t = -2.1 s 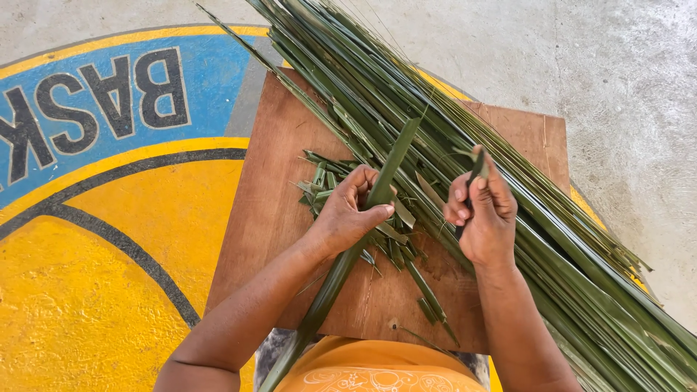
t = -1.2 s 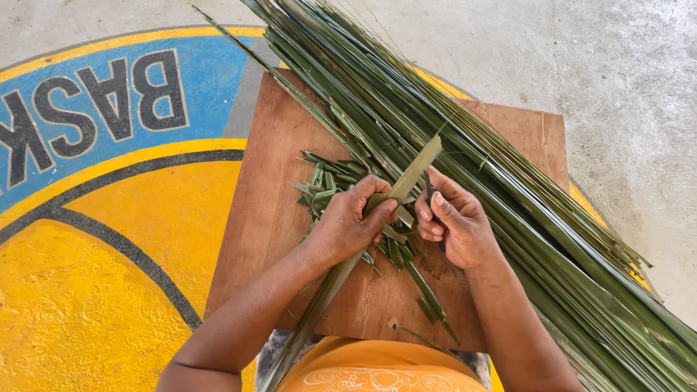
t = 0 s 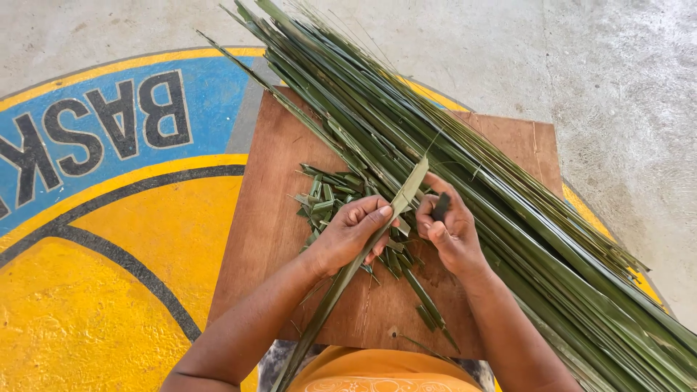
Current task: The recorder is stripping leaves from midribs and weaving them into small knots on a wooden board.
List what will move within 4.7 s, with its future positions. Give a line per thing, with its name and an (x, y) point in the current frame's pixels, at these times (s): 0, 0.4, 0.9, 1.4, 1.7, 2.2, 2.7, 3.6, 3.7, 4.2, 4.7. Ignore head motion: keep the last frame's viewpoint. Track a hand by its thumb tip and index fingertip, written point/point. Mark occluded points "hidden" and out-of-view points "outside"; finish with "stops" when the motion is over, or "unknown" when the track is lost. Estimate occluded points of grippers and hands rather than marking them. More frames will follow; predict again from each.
long green palm leaflet: (351, 268) (364, 268) (347, 266) (349, 275) (347, 275) (354, 267) (340, 260) (360, 258) (361, 258) (360, 263) (354, 252)
small dark knife: (440, 211) (454, 211) (419, 220) (414, 224) hidden hidden hidden (408, 224) (408, 222) (484, 196) (407, 229)
left hand: (388, 211)/(393, 230) (391, 226)/(392, 245) (377, 201)/(374, 207) (387, 213)/(386, 220) (385, 211)/(388, 215) (388, 215)/(390, 226) (373, 196)/(376, 208) (387, 217)/(389, 236) (388, 219)/(390, 237) (389, 224)/(391, 242) (381, 208)/(394, 218)
right hand: (432, 224)/(424, 178) (436, 199)/(438, 203) (398, 220)/(400, 211) (413, 210)/(397, 194) (405, 217)/(386, 207) (405, 221)/(392, 197) (448, 197)/(432, 175) (409, 221)/(397, 204) (412, 218)/(403, 201) (492, 180)/(491, 163) (407, 222)/(394, 206)

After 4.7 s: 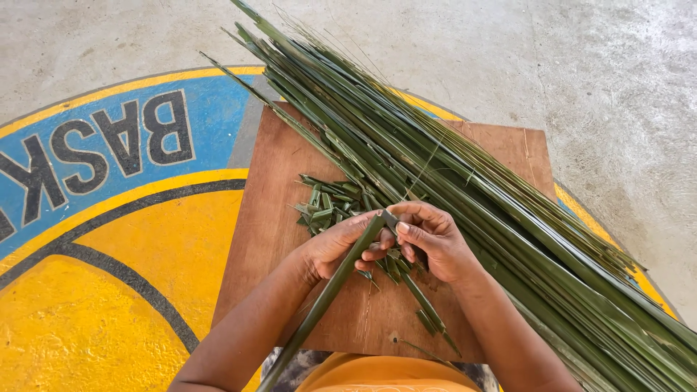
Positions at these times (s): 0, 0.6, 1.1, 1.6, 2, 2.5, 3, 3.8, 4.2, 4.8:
long green palm leaflet: (352, 257) (356, 283) (368, 267) (368, 270) (374, 270) (370, 271) (349, 291) (346, 281) (356, 264) (348, 260)
small dark knife: (403, 233) (406, 230) (420, 229) (419, 228) (435, 220) (504, 192) (409, 229) (480, 205) (407, 229) (409, 222)
left hand: (377, 213)/(390, 222) (392, 254)/(374, 225) (375, 215)/(398, 246) (394, 231)/(400, 242) (396, 239)/(400, 256) (393, 244)/(392, 261) (384, 235)/(378, 233) (378, 221)/(369, 229) (381, 218)/(376, 223) (370, 208)/(378, 209)
right hand: (403, 226)/(390, 210) (405, 225)/(395, 209) (420, 219)/(408, 204) (417, 222)/(405, 206) (435, 208)/(428, 194) (508, 176)/(507, 157) (403, 219)/(393, 207) (486, 183)/(480, 166) (377, 237)/(383, 237) (404, 214)/(389, 208)

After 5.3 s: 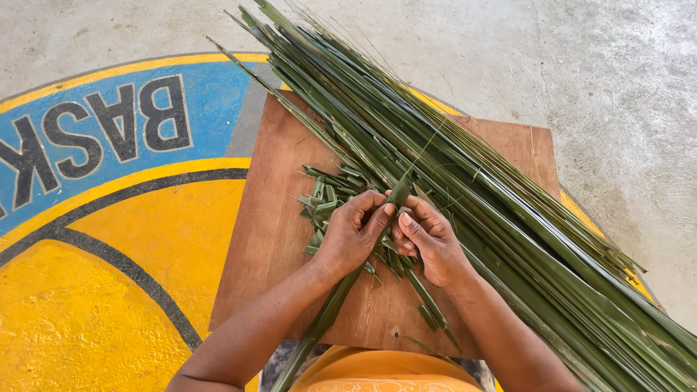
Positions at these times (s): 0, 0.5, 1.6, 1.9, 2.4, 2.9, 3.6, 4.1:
long green palm leaflet: (354, 273) (358, 271) (357, 271) (361, 266) (358, 269) (364, 271) (369, 273) (357, 264)
small dark knife: hidden hidden (457, 211) (424, 220) (416, 219) (425, 219) (438, 218) (443, 215)
left hand: (391, 207)/(393, 206) (391, 211)/(396, 212) (393, 215)/(391, 222) (392, 211)/(393, 211) (389, 211)/(388, 212) (392, 214)/(396, 213) (398, 223)/(398, 229) (385, 208)/(386, 217)
right hand: (405, 216)/(391, 196) (409, 220)/(393, 207) (432, 200)/(434, 202) (399, 224)/(397, 219) (423, 208)/(398, 196) (413, 217)/(397, 207) (427, 223)/(407, 197) (419, 207)/(416, 199)

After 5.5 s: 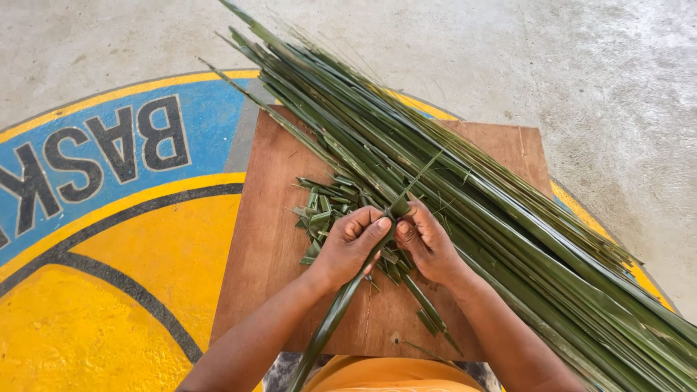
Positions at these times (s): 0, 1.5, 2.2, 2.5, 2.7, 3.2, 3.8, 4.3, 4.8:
long green palm leaflet: (363, 269) (363, 265) (357, 275) (359, 273) (358, 271) (356, 260) (373, 270) (355, 259) (358, 252)
small dark knife: hidden (409, 224) hidden hidden hidden hidden (423, 217) (448, 205) (419, 226)
left hand: (385, 221)/(389, 231) (377, 209)/(373, 197) (384, 217)/(383, 217) (383, 218)/(386, 218) (381, 220)/(384, 220) (384, 223)/(383, 229) (395, 233)/(394, 238) (379, 219)/(380, 226) (375, 206)/(380, 220)
right hand: (402, 226)/(392, 218) (386, 222)/(387, 218) (405, 213)/(387, 205) (402, 218)/(387, 204) (398, 221)/(384, 207) (398, 224)/(391, 218) (402, 215)/(398, 217) (422, 202)/(419, 203) (398, 227)/(388, 210)

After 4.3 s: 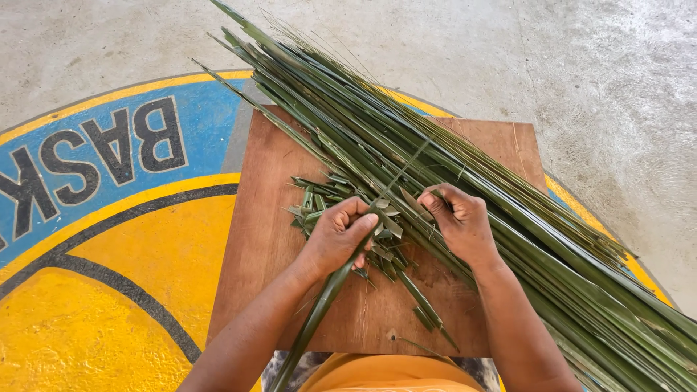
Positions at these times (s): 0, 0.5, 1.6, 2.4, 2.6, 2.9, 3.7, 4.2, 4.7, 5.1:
small dark knife: (444, 204) (416, 225) hidden hidden hidden hidden hidden hidden (390, 225) (409, 231)
left hand: (376, 219)/(376, 226) (371, 206)/(377, 220) (380, 215)/(382, 219) (378, 218)/(379, 226) (379, 218)/(378, 226) (366, 204)/(370, 215) (370, 207)/(378, 200) (365, 205)/(370, 208) (376, 213)/(376, 222) (384, 225)/(384, 232)
right hand: (419, 201)/(416, 202) (394, 227)/(385, 210) (397, 214)/(383, 206) (404, 216)/(385, 189) (413, 204)/(401, 182) (418, 201)/(416, 168) (380, 230)/(374, 240) (393, 231)/(381, 225) (391, 222)/(380, 204) (404, 215)/(396, 199)

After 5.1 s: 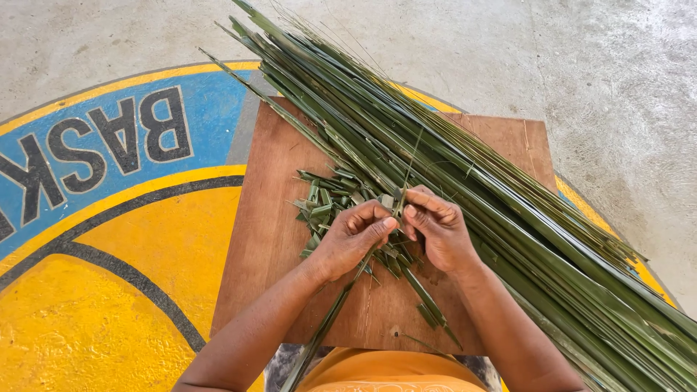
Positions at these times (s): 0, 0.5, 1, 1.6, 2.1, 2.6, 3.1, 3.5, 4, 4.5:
long green palm leaflet: (367, 258) (365, 253) (361, 258) (336, 291) (331, 305) (327, 312) (352, 276) (354, 267) stops
small dark knife: (415, 229) (403, 222) (420, 230) (395, 220) (413, 221) (410, 223) (415, 220) (407, 227) (412, 231) (407, 228)
left hand: (390, 222)/(390, 229) (385, 213)/(389, 224) (388, 220)/(386, 235) (382, 218)/(374, 216) (383, 222)/(377, 220) (379, 232)/(381, 221) (389, 220)/(384, 223) (385, 216)/(385, 223) (387, 222)/(388, 231) (386, 220)/(388, 231)
right hand: (410, 212)/(403, 195) (404, 219)/(393, 199) (413, 214)/(405, 199) (393, 219)/(383, 201) (407, 209)/(399, 192) (402, 209)/(395, 197) (408, 206)/(400, 194) (404, 215)/(393, 199) (410, 218)/(400, 204) (406, 223)/(395, 210)

